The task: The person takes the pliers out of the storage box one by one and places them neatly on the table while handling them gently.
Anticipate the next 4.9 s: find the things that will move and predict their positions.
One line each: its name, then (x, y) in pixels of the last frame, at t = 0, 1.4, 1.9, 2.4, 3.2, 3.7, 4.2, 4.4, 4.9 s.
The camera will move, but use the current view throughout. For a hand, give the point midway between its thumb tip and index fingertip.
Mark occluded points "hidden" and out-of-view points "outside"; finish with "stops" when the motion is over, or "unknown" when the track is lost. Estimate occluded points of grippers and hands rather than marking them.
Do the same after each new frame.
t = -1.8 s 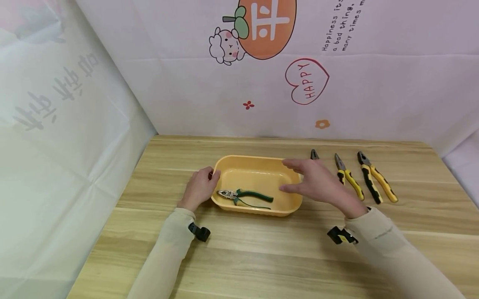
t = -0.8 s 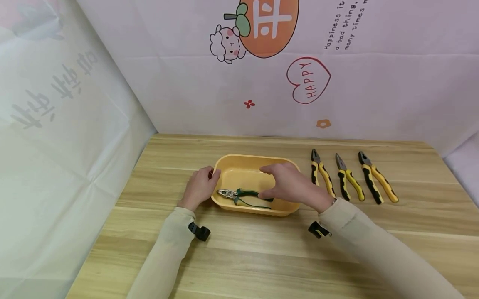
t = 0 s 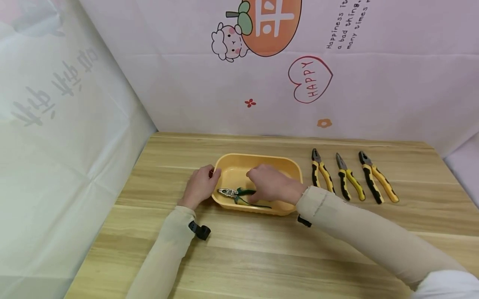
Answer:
green and yellow pliers: (244, 195) (244, 195) (249, 188) (248, 187) (249, 188) (250, 188) (251, 184) (252, 182) (257, 178)
right hand: (254, 193) (254, 198) (260, 192) (257, 195) (260, 195) (262, 193) (261, 190) (260, 187) (266, 183)

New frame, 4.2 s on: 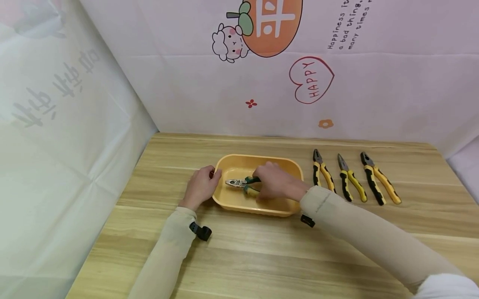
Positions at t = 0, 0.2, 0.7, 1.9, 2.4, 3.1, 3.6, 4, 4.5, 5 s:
green and yellow pliers: (251, 184) (253, 183) (258, 179) (277, 169) (291, 167) (311, 165) (326, 164) (338, 164) (361, 163) (381, 165)
right hand: (262, 191) (261, 188) (266, 184) (285, 174) (298, 171) (316, 170) (332, 169) (344, 168) (366, 167) (387, 170)

